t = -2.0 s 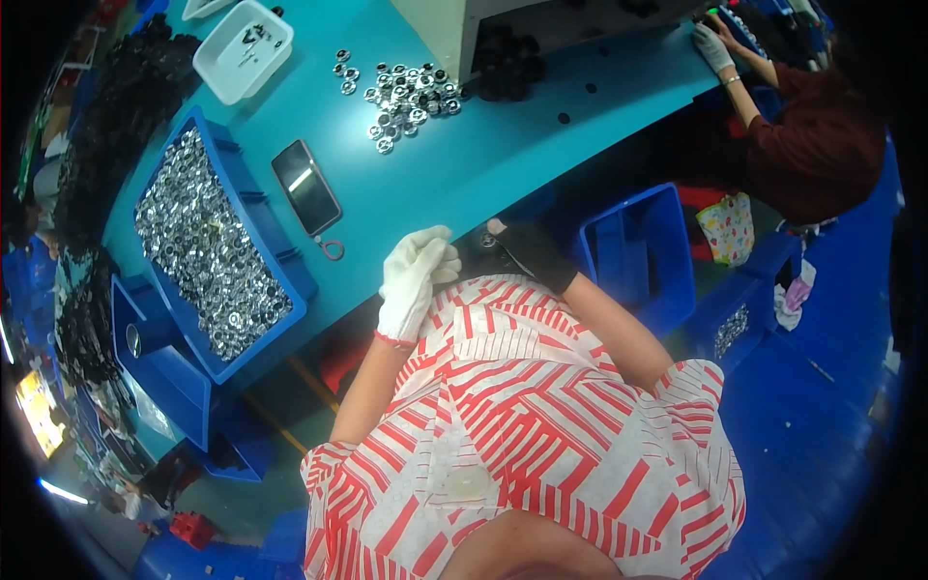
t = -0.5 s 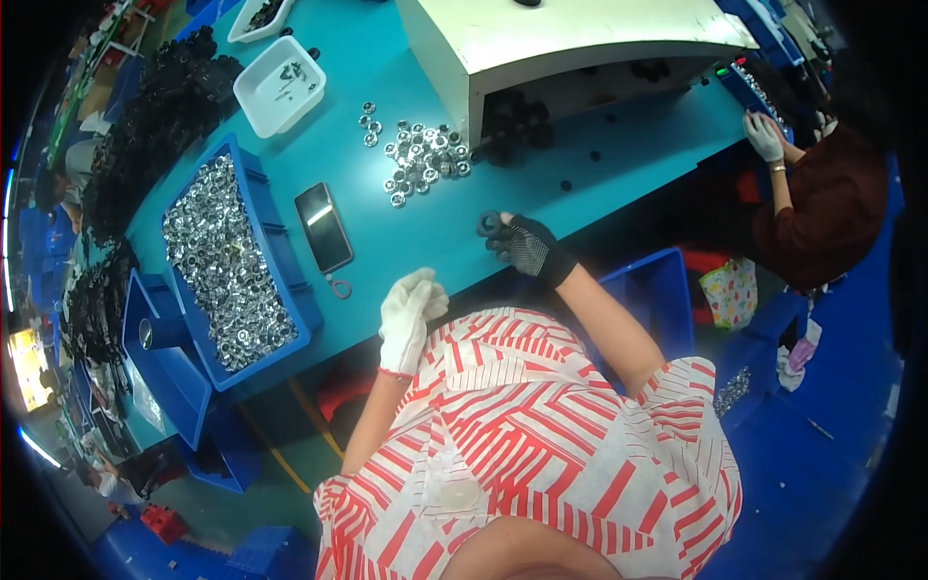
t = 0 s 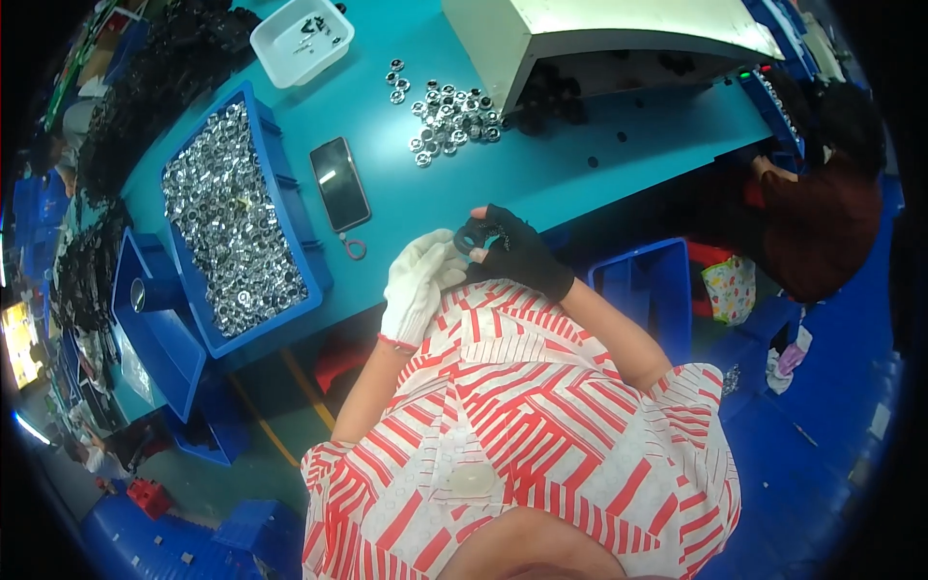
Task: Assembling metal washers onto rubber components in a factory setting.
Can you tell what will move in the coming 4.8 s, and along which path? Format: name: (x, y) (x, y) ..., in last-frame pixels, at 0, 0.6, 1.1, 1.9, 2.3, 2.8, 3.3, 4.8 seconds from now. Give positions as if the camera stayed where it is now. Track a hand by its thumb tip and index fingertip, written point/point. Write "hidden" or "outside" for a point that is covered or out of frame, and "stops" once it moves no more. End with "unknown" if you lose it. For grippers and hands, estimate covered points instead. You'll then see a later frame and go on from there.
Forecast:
black rubber ring: (471, 238) (426, 255) (390, 268) (430, 252) (437, 257) hidden hidden (474, 209)
shiny metal washer: hidden hidden hidden (440, 254) (439, 260) hidden hidden (474, 209)
left hand: (441, 243)/(452, 235) (453, 283)/(458, 251) (373, 270)/(385, 256) (427, 261)/(430, 240) (448, 266)/(430, 240) (454, 262)/(449, 248) (461, 246)/(453, 241) (467, 212)/(476, 202)
right hand: (479, 254)/(476, 216) (463, 270)/(452, 244) (438, 161)/(431, 154) (451, 263)/(443, 243) (452, 272)/(442, 238) (455, 279)/(458, 251) (469, 259)/(456, 239) (491, 215)/(484, 197)

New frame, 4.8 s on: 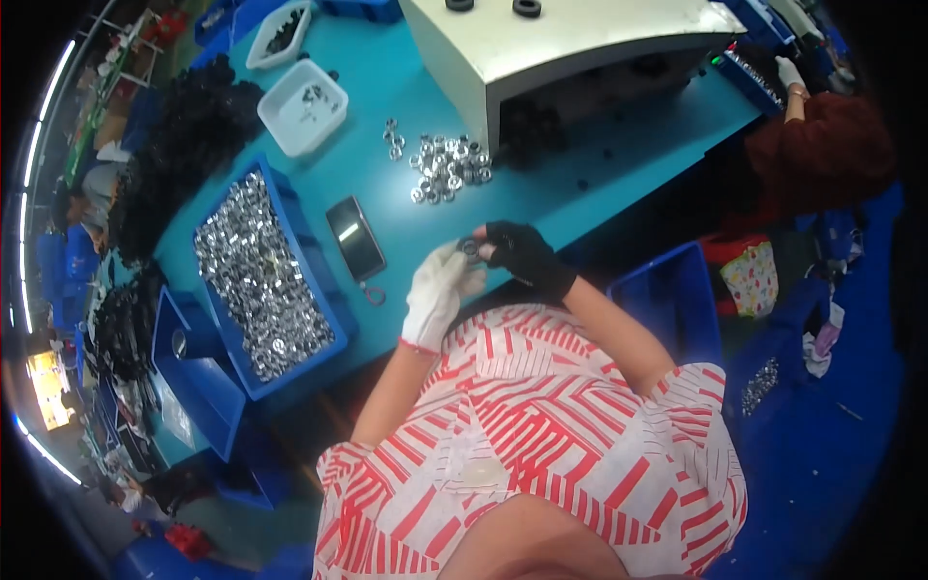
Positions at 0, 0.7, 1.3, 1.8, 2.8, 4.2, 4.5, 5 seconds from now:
black rubber ring: (470, 248) (458, 283) (469, 286) (474, 290) (472, 292) hidden hidden hidden
shiny metal washer: (470, 248) (469, 268) (469, 285) (474, 290) hidden hidden hidden hidden
left hand: (462, 251)/(471, 242) (468, 284)/(467, 269) (475, 288)/(465, 266) (481, 293)/(467, 265) (479, 296)/(472, 268) (454, 297)/(456, 286) (454, 309)/(454, 301) (464, 309)/(462, 299)
right hand: (485, 251)/(478, 236) (475, 298)/(464, 274) (480, 300)/(477, 269) (477, 302)/(479, 279) (477, 311)/(472, 280) (523, 285)/(515, 300) (532, 296)/(542, 300) (531, 200)/(533, 180)

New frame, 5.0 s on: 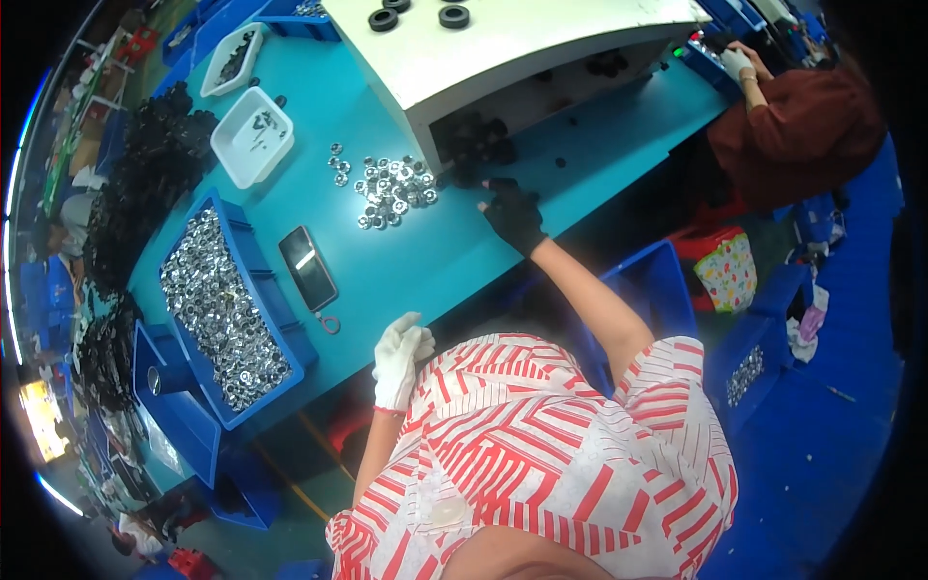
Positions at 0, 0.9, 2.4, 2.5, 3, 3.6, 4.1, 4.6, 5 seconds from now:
black rubber ring: hidden (424, 289) (370, 348) (365, 347) (373, 331) (394, 322) (408, 321) hidden hidden
shiny metal washer: hidden hidden hidden hidden (439, 240) (401, 322) hidden hidden hidden
left hand: (418, 327)/(417, 316) (394, 319)/(394, 303) (366, 349)/(370, 333) (357, 349)/(363, 332) (368, 341)/(371, 320) (394, 330)/(394, 308) (421, 327)/(405, 297) (428, 329)/(416, 313) (436, 323)/(428, 312)
right hand: (485, 208)/(487, 185) (438, 273)/(413, 290) (411, 227)/(405, 212) (413, 219)/(411, 208) (439, 245)/(441, 232) (409, 334)/(399, 315) (424, 334)/(411, 310) (429, 345)/(428, 318) (439, 340)/(445, 320)

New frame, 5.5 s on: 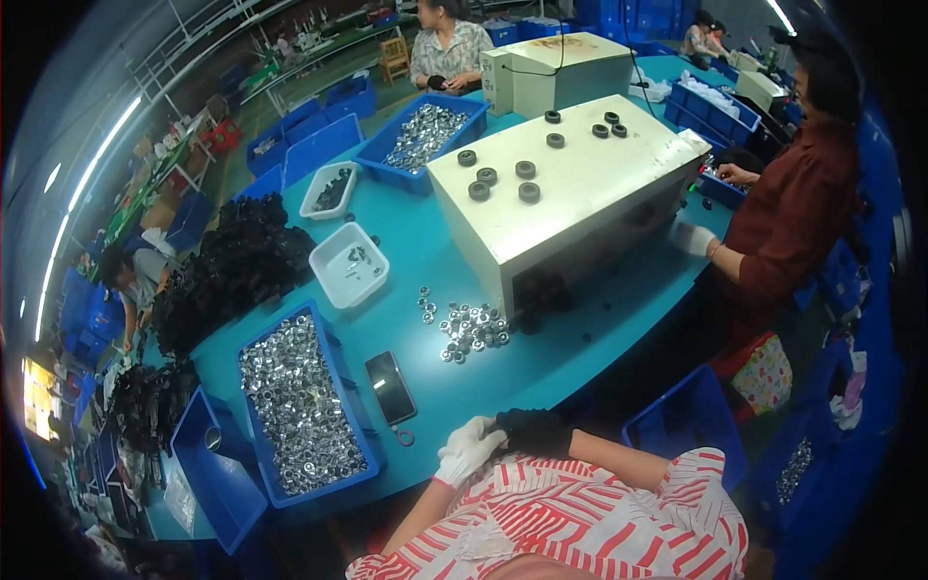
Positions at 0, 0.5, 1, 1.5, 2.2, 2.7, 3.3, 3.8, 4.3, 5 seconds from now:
left hand: (502, 427)/(499, 419) (491, 429)/(487, 423) (488, 419)/(494, 409) (501, 432)/(493, 420) (502, 436)/(490, 414) (501, 433)/(488, 410) (495, 432)/(489, 413) (487, 427)/(482, 410) (483, 434)/(479, 422) (470, 445)/(466, 438)
right hand: (502, 440)/(501, 425) (492, 442)/(496, 425) (504, 433)/(500, 407) (500, 447)/(495, 424) (499, 450)/(497, 431) (497, 443)/(494, 418) (500, 442)/(499, 417) (516, 405)/(501, 436) (526, 433)/(523, 437) (535, 350)/(533, 339)

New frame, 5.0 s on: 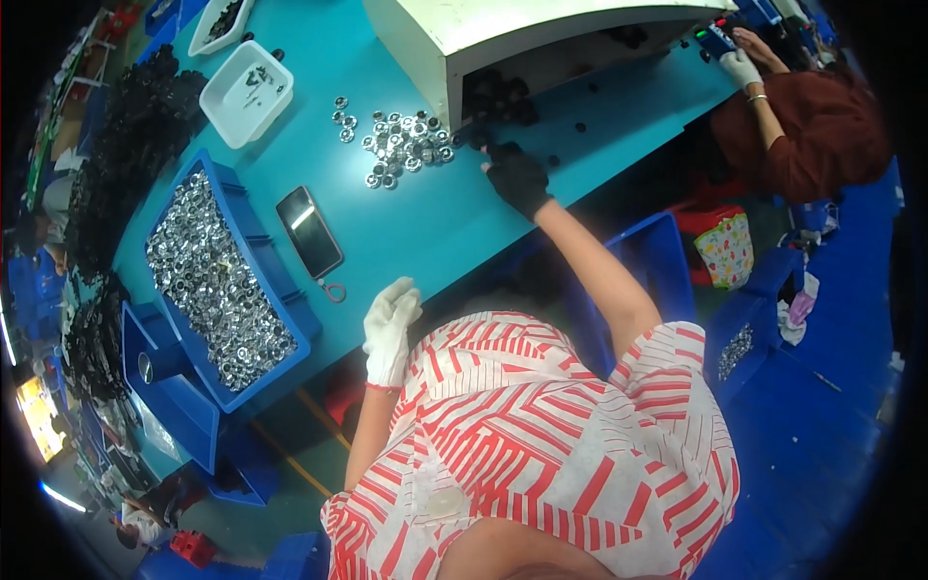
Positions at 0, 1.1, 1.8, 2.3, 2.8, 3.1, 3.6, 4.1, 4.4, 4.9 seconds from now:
black rubber ring: (480, 139) (417, 282) (407, 284) (405, 284) (406, 288) (403, 288) (412, 289) (378, 291) (379, 294) (377, 300)
left hand: (412, 295)/(407, 282) (436, 295)/(410, 257) (409, 290)/(411, 268) (408, 291)/(409, 269) (409, 294)/(411, 271) (405, 295)/(391, 272) (415, 287)/(419, 265) (389, 299)/(392, 289) (378, 298)/(383, 272) (377, 300)/(383, 277)
right hand: (488, 168)/(487, 154) (441, 267)/(428, 270) (431, 293)/(416, 253) (431, 293)/(413, 254) (431, 298)/(414, 259) (428, 302)/(410, 265) (431, 298)/(413, 269) (406, 297)/(385, 263) (411, 299)/(390, 260) (410, 301)/(390, 272)

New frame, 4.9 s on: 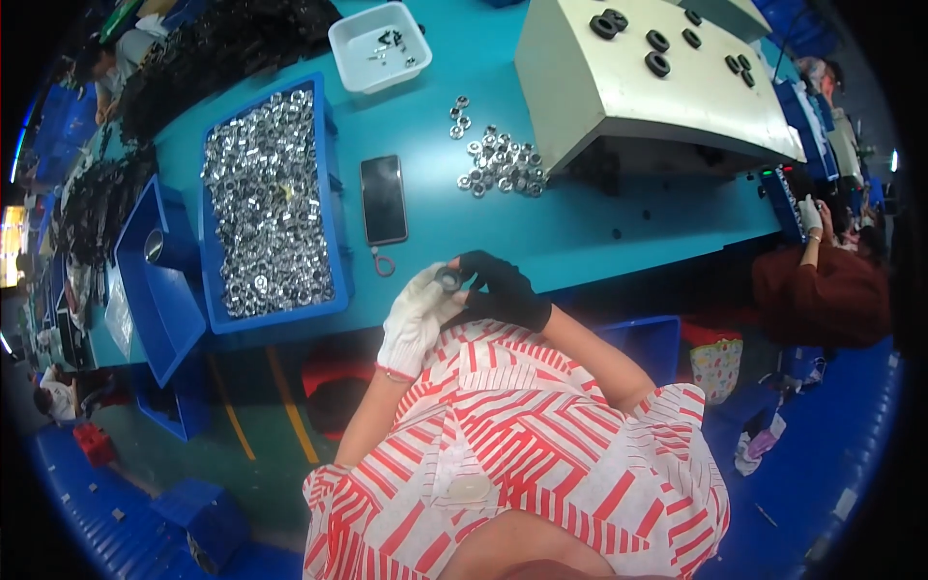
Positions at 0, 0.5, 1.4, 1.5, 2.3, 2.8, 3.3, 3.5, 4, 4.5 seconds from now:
black rubber ring: (450, 280) (422, 287) (476, 273) (477, 280) (481, 284) (482, 285) (471, 287) (484, 289) (481, 290) hidden
shiny metal washer: hidden hidden (512, 235) (510, 237) (492, 284) (492, 289) hidden hidden hidden hidden
left hand: (439, 282)/(447, 264) (413, 292)/(418, 277) (473, 277)/(472, 254) (474, 284)/(473, 260) (478, 294)/(478, 266) (479, 296)/(480, 270) (488, 300)/(472, 265) (490, 303)/(482, 267) (492, 294)/(486, 275) (502, 283)/(497, 267)
right hand: (464, 295)/(457, 262) (478, 177)/(475, 176) (516, 245)/(520, 239) (514, 245)/(517, 239) (497, 298)/(499, 277) (497, 303)/(500, 283) (482, 312)/(487, 279) (487, 306)/(494, 282) (483, 306)/(488, 279) (497, 296)/(503, 276)

